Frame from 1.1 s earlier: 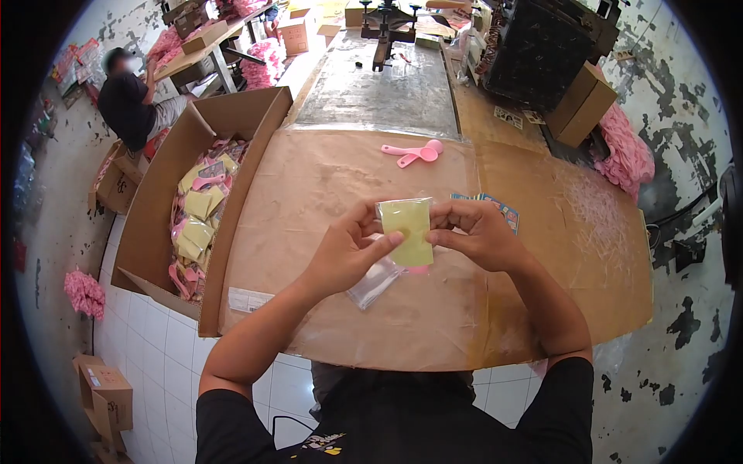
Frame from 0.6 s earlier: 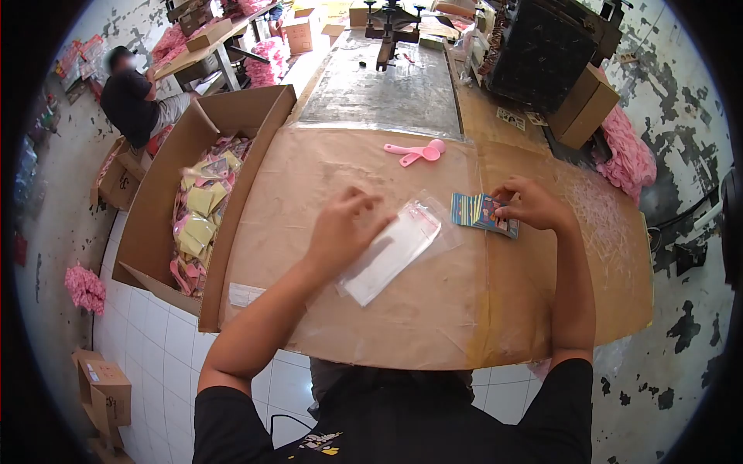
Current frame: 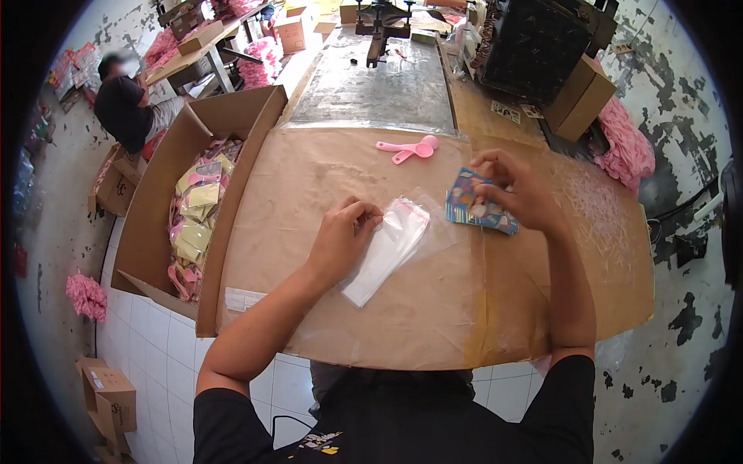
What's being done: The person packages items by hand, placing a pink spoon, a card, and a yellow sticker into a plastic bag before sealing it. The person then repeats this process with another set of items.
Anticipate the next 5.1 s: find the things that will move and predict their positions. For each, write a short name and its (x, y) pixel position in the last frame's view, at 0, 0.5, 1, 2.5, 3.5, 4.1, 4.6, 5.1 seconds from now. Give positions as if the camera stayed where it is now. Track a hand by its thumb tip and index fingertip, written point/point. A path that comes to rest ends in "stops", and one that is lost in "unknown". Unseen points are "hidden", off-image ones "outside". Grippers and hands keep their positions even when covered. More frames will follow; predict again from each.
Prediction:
blue picture card with yellow back: (471, 189) (422, 213) (420, 219) (382, 249) hidden (397, 253) (385, 271) (377, 253)
clear plastic bag: (387, 248) (366, 243) (376, 241) (383, 247) (369, 247) (395, 250) (380, 271) (374, 249)
pink plastic spoon: (404, 147) (404, 147) (404, 147) (407, 180) (397, 251) (403, 274) (373, 292) (385, 279)
left hand: (380, 221)/(377, 212) (382, 219)/(381, 206) (384, 228)/(383, 213) (387, 225)/(390, 216) (376, 222)/(382, 192) (386, 223)/(397, 203) (388, 236)/(387, 204) (370, 213)/(376, 191)
right hand: (477, 194)/(477, 186) (437, 214)/(430, 193) (437, 216)/(424, 198) (408, 178)/(409, 130) (411, 210)/(408, 204) (410, 196)/(412, 179) (397, 208)/(398, 194) (587, 179)/(583, 167)

